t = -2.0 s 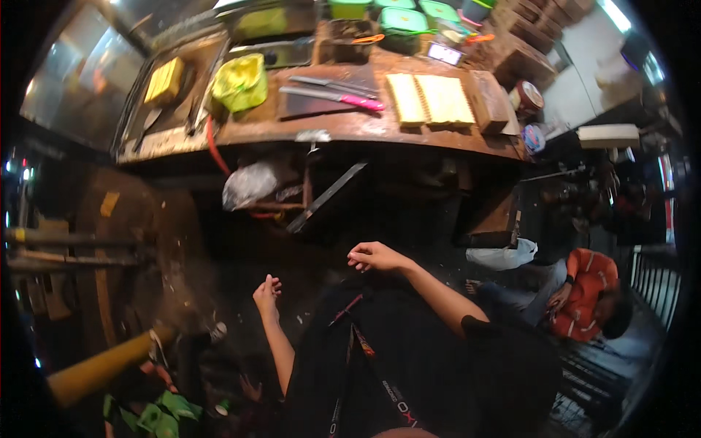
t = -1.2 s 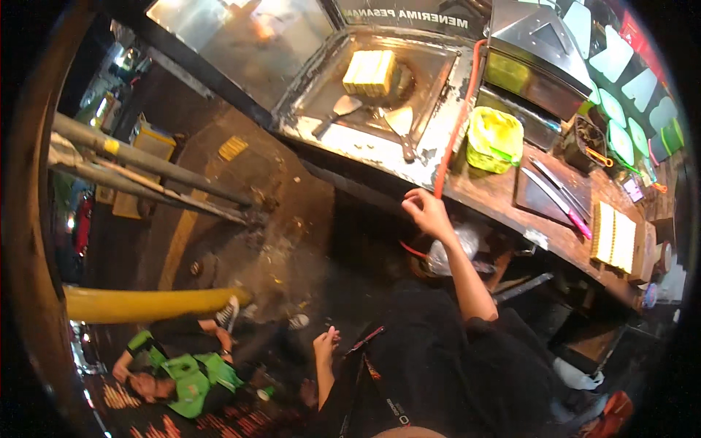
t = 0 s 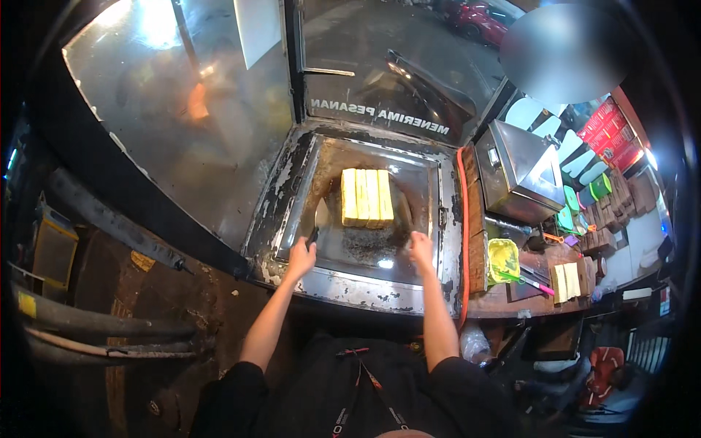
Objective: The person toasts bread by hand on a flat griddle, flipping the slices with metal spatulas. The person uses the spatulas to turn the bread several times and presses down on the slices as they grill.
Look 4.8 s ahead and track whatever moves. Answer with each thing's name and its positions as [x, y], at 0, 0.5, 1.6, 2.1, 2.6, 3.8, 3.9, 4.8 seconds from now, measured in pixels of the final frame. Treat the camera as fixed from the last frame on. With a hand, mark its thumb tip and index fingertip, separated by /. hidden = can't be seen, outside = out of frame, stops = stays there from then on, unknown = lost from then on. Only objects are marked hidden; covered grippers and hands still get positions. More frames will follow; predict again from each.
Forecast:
metal spatula with rounded blade and black handle: [318, 222] [341, 244] [326, 217] [294, 204] [344, 227] [318, 225] [328, 226] [339, 213]
metal spatula with wide triangular blade: [407, 219] [420, 269] [386, 258] [396, 215] [413, 253] [380, 231] [387, 229] [398, 224]
thick bread block with dark toasted ridges: [354, 198] [370, 224] [339, 226] [311, 214] [317, 212] [334, 216] [343, 217] [357, 193]
thick golden bread block: [380, 198] [397, 219] [404, 203] [404, 203] [376, 222] [365, 218] [372, 218] [380, 194]
left hand: [315, 243]/[308, 238] [326, 264]/[325, 261] [305, 235]/[302, 232] [274, 222]/[271, 219] [329, 238]/[327, 236] [309, 243]/[304, 237] [322, 246]/[316, 242] [339, 234]/[332, 229]
right hand: [412, 234]/[408, 239] [422, 290]/[420, 292] [396, 276]/[398, 265] [413, 235]/[416, 227] [427, 269]/[428, 260] [391, 246]/[388, 247] [395, 249]/[392, 250] [398, 240]/[397, 240]

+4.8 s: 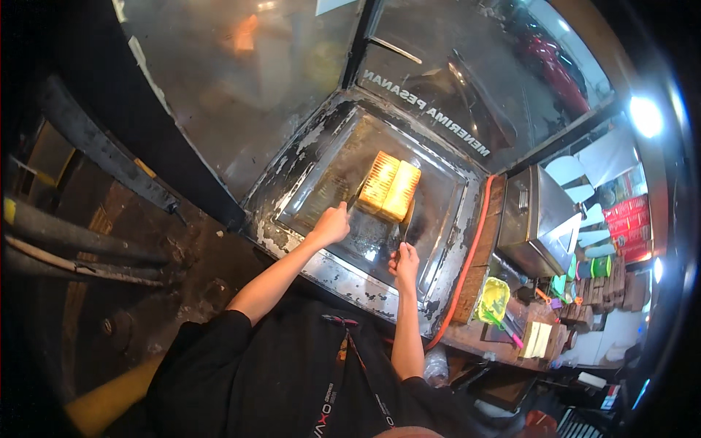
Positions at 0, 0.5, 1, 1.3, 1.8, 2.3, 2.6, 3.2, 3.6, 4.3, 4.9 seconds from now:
metal spatula with rounded blade and black handle: [355, 197] [303, 232] [273, 241] [264, 231] [263, 233] [277, 233] [285, 234] [304, 228] [310, 235] [323, 205] [339, 204]
metal spatula with wide triangular blade: [407, 227] [368, 190] [332, 222] [349, 162] [329, 222] [391, 247] [386, 249] [401, 246] [409, 252] [430, 208] [412, 252]
left hand: [347, 218]/[341, 210] [296, 257]/[293, 254] [268, 272]/[265, 269] [262, 265]/[258, 262] [263, 269]/[262, 267] [274, 268]/[273, 266] [281, 267]/[278, 265] [295, 260]/[291, 261] [300, 262]/[295, 265] [312, 226]/[307, 226] [322, 228]/[318, 223]
right hand: [403, 243]/[401, 243] [376, 195]/[383, 184] [342, 222]/[348, 220] [355, 170]/[364, 169] [342, 229]/[345, 221] [413, 253]/[408, 243] [393, 274]/[398, 262] [418, 259]/[412, 252] [414, 272]/[417, 264] [434, 225]/[435, 221] [414, 275]/[415, 268]

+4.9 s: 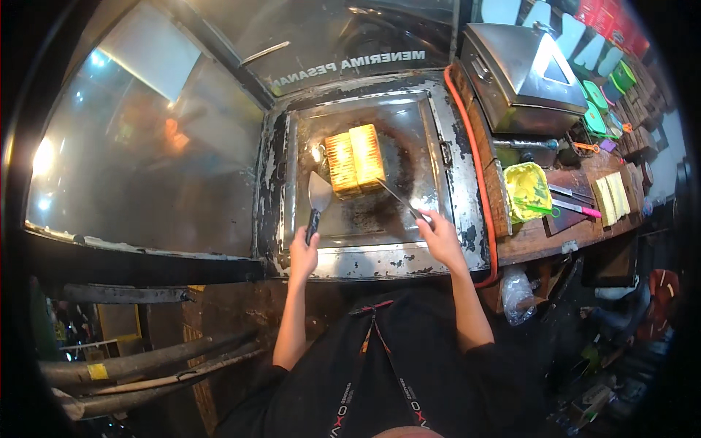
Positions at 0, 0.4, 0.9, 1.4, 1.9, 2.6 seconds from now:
metal spatula with rounded blade and black handle: [317, 205] [350, 222] [352, 213] [352, 214] [361, 222] [323, 254]
metal spatula with wide triangular blade: [402, 200] [373, 207] [389, 210] [411, 202] [397, 208] [390, 221]
left hand: [316, 234]/[312, 231] [346, 256]/[340, 247] [351, 249]/[344, 238] [342, 245]/[351, 252] [352, 251]/[352, 265] [317, 264]/[330, 278]
right hand: [418, 221]/[419, 213] [389, 233]/[392, 223] [402, 234]/[404, 227] [425, 229]/[427, 220] [411, 235]/[414, 225] [402, 235]/[407, 224]

